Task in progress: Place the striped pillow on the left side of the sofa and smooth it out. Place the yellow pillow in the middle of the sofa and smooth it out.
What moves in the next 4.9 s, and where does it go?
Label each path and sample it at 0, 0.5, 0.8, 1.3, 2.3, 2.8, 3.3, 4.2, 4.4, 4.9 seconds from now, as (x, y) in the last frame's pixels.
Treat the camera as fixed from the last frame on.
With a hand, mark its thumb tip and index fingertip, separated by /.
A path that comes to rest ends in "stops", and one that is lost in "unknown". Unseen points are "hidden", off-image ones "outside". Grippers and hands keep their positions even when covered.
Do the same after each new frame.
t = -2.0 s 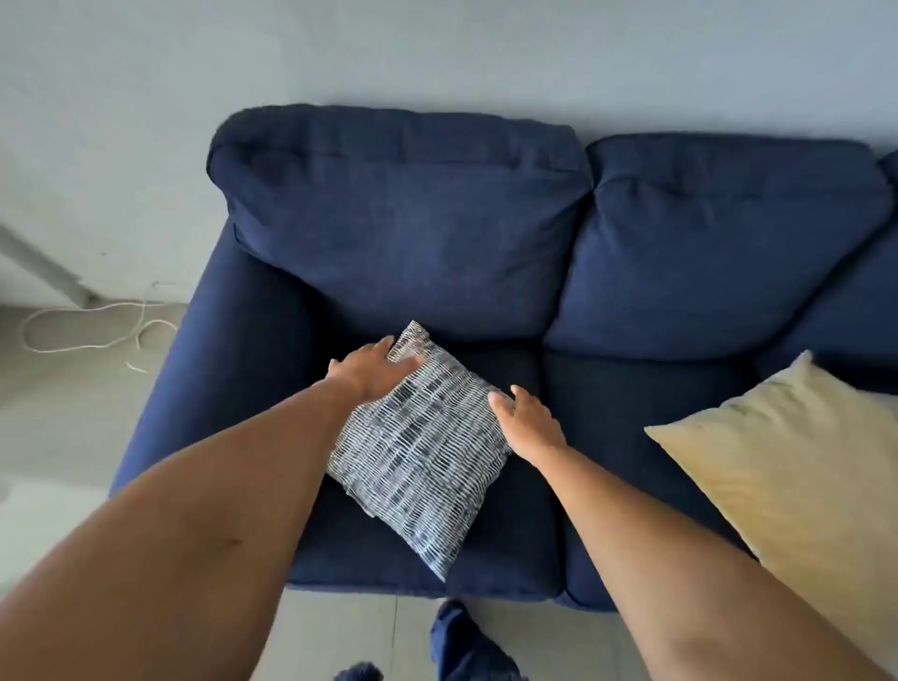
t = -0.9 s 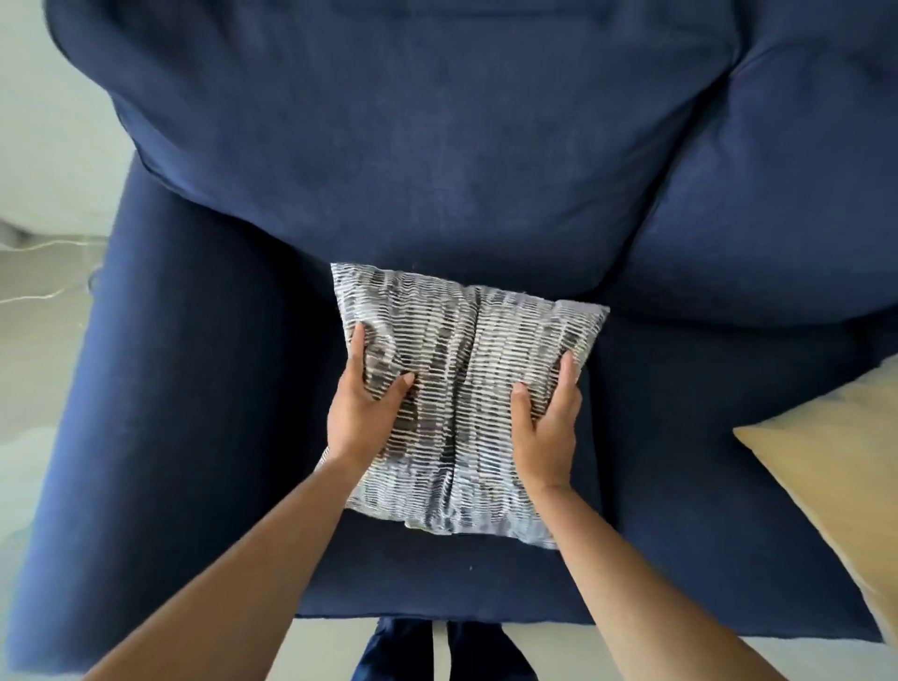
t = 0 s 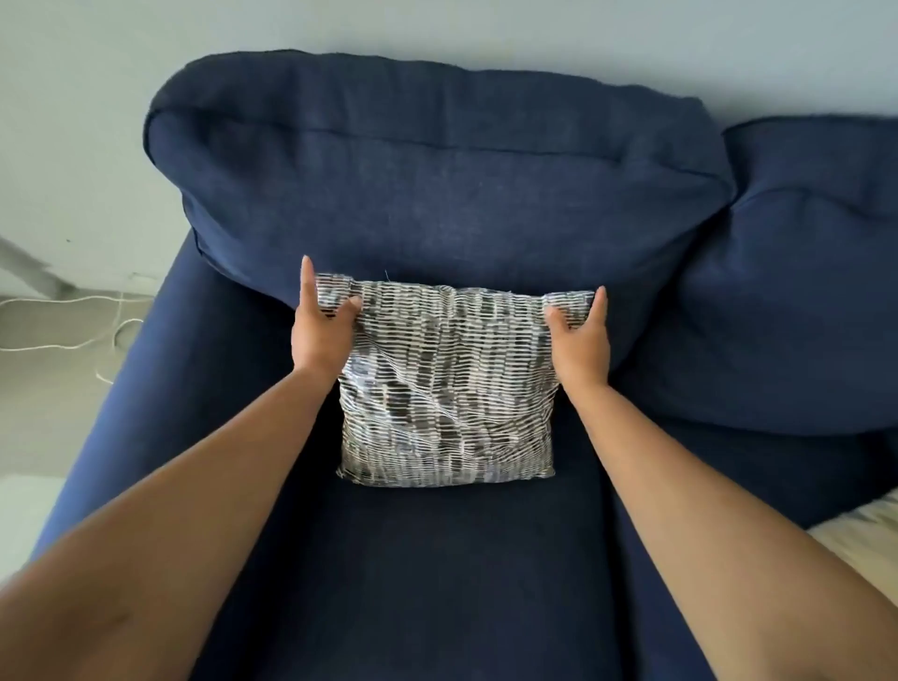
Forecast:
black and white striped pillow: (449, 382) (453, 368) (496, 381) stops
yellow pillow: (867, 541) (867, 541) (867, 541) (867, 541) (794, 596) (820, 607) (774, 443) (765, 425) (777, 419) (789, 417)
left hand: (352, 295)/(304, 258) (345, 290)/(327, 256) (388, 303)/(372, 257) (648, 430)/(648, 396) outside outside outside (824, 348)/(845, 346) (824, 365)/(842, 360) (828, 313)/(833, 339)
right hand: (555, 306)/(600, 289) (575, 318)/(607, 301) (604, 323)/(654, 304) outside outside outside outside outside outside outside

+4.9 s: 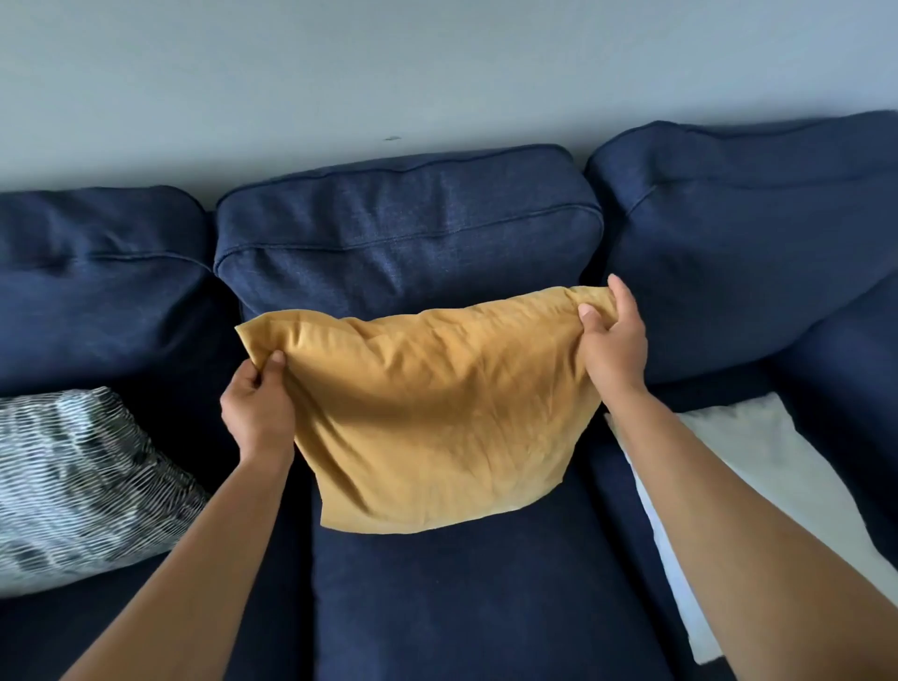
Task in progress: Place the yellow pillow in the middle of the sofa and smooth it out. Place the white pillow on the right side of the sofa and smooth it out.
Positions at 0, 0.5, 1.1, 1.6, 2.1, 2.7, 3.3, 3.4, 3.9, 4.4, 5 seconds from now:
white pillow: (758, 498) (758, 498) (758, 498) (770, 513) (792, 484) (749, 382) (782, 370) (811, 351) (827, 326) (807, 330) (782, 333)
left hand: (274, 354)/(286, 375) (277, 350)/(218, 318) (626, 419)/(644, 405) (738, 485)/(652, 477) (785, 471)/(745, 469) (720, 384)/(636, 366) (690, 317)/(678, 295) (715, 306)/(714, 287) (746, 280)/(759, 265) (816, 326)/(798, 294) (771, 338)/(758, 307)
right hand: (588, 306)/(612, 278) (626, 303)/(624, 282) (778, 412)/(753, 409) (838, 495)/(862, 489) (838, 469)/(833, 454) (814, 365)/(811, 344) (825, 295)/(814, 287) (858, 279)/(851, 270) (884, 273)/(872, 267) (801, 320)/(793, 286) (791, 333)/(792, 298)

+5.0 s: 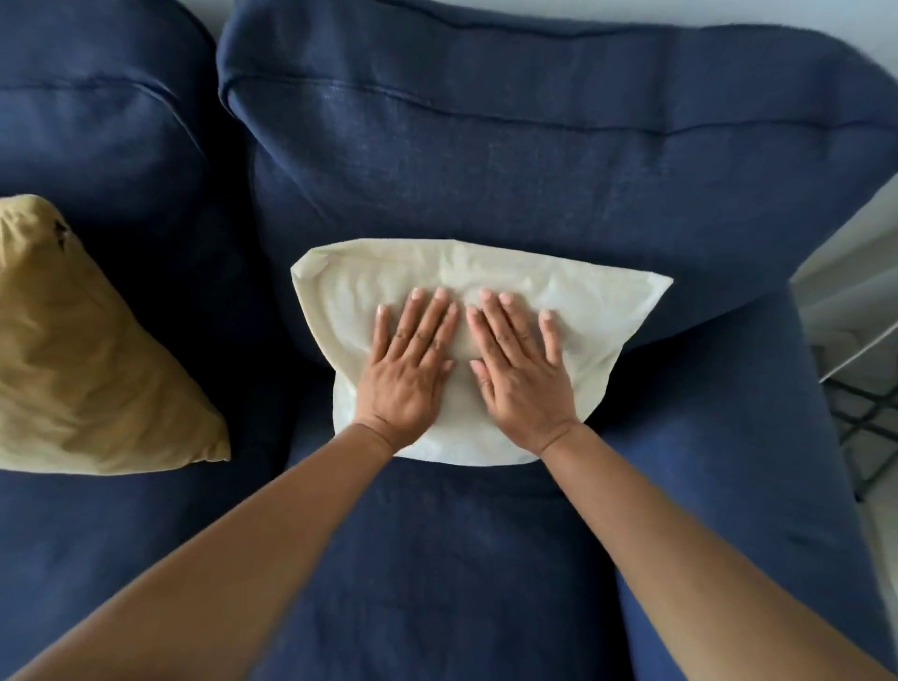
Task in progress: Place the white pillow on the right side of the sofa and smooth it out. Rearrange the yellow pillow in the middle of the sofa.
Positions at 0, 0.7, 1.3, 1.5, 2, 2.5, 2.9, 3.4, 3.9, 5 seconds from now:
yellow pillow: (70, 358) (70, 358) (70, 358) (70, 358) (70, 358) (70, 358) (70, 358) (70, 358) (40, 332) outside
left hand: (447, 354)/(445, 304) (408, 338)/(390, 286) (371, 286)/(340, 230) (358, 262)/(351, 252) (346, 262)/(339, 221) (404, 294)/(378, 233) (295, 284)/(256, 234) outside outside outside
right hand: (478, 354)/(482, 302) (540, 311)/(569, 263) (580, 298)/(612, 250) (602, 278)/(614, 270) (587, 271)/(583, 232) (531, 308)/(555, 253) (516, 293)/(548, 244) outside/(20, 222) outside/(37, 199) outside

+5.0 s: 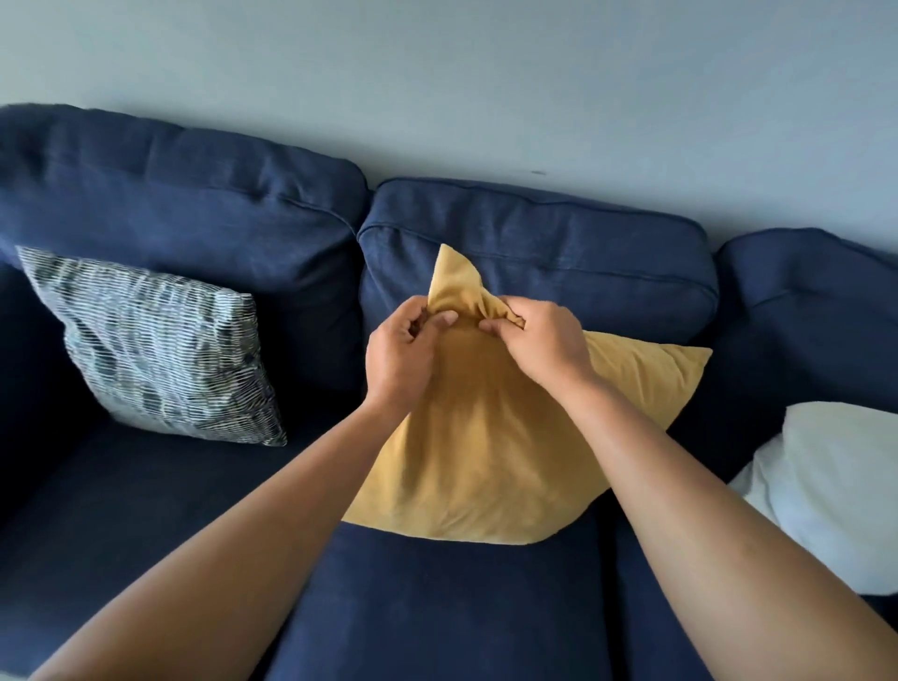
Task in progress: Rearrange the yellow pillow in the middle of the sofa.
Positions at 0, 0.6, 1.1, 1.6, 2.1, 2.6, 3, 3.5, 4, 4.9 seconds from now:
yellow pillow: (491, 421) (506, 361) (487, 425) (486, 411) (484, 406) (480, 396) (475, 401) (484, 407) (492, 417) (481, 412)
left hand: (450, 309)/(445, 326) (312, 326)/(287, 350) (385, 315)/(352, 284) (345, 310)/(349, 306) (444, 362)/(432, 317) (415, 332)/(400, 293) (395, 327)/(371, 283) (358, 310)/(338, 274) (466, 382)/(469, 333) (359, 317)/(359, 288)
right hand: (482, 315)/(484, 305) (605, 269)/(603, 264) (635, 390)/(669, 373) (667, 360)/(648, 370) (549, 360)/(571, 321) (591, 357)/(623, 328) (587, 377)/(625, 349) (623, 386)/(667, 368) (542, 372)/(580, 333) (614, 381)/(647, 342)

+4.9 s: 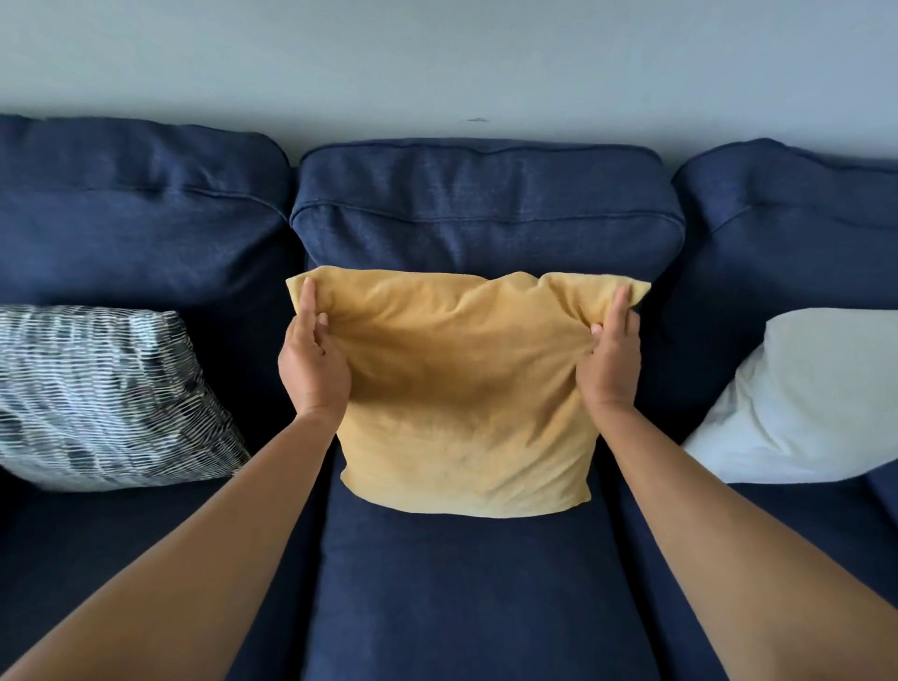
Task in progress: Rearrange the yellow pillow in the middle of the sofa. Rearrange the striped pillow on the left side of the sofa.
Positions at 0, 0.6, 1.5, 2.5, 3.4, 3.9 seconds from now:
black and white striped pillow: (98, 396) (98, 396) (98, 396) (79, 394) (84, 387) (95, 390)
yellow pillow: (466, 390) (472, 389) (508, 397) stops
left hand: (313, 314)/(305, 280) (429, 378)/(418, 322) (67, 344)/(34, 311) outside outside outside
right hand: (601, 330)/(630, 283) (519, 365)/(532, 319) (232, 343)/(252, 307) (147, 326)/(155, 331) (95, 342)/(127, 300) (136, 347)/(156, 307)

